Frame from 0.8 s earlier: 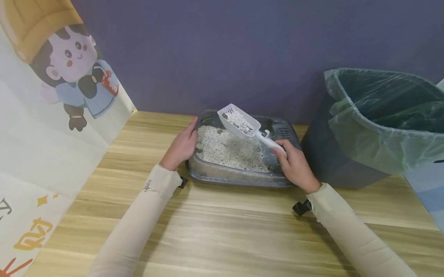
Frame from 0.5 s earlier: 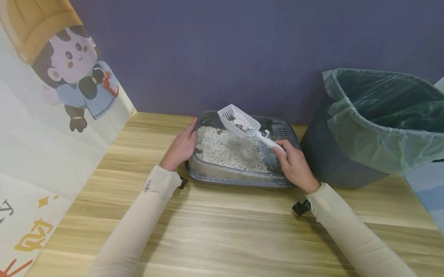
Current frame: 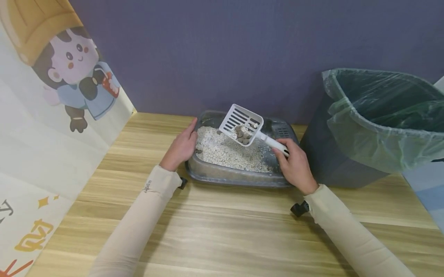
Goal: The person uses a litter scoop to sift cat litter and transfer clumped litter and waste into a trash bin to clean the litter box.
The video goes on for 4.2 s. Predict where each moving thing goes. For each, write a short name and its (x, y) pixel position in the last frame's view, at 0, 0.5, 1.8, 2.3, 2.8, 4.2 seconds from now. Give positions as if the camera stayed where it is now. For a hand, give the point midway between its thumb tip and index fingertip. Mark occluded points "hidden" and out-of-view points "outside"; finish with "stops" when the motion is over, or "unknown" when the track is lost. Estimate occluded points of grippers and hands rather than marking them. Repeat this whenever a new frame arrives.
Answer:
white slotted litter scoop: (251, 131) (247, 136) hidden hidden hidden (226, 157)

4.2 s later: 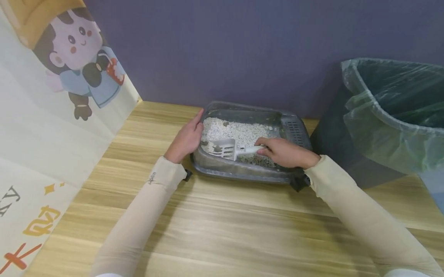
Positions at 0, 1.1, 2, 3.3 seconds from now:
white slotted litter scoop: (232, 150) (258, 133) (230, 127) (260, 121)
bunch of brown litter clumps: hidden (247, 134) (218, 126) (249, 121)
right hand: (258, 152) (284, 129) (257, 127) (292, 132)

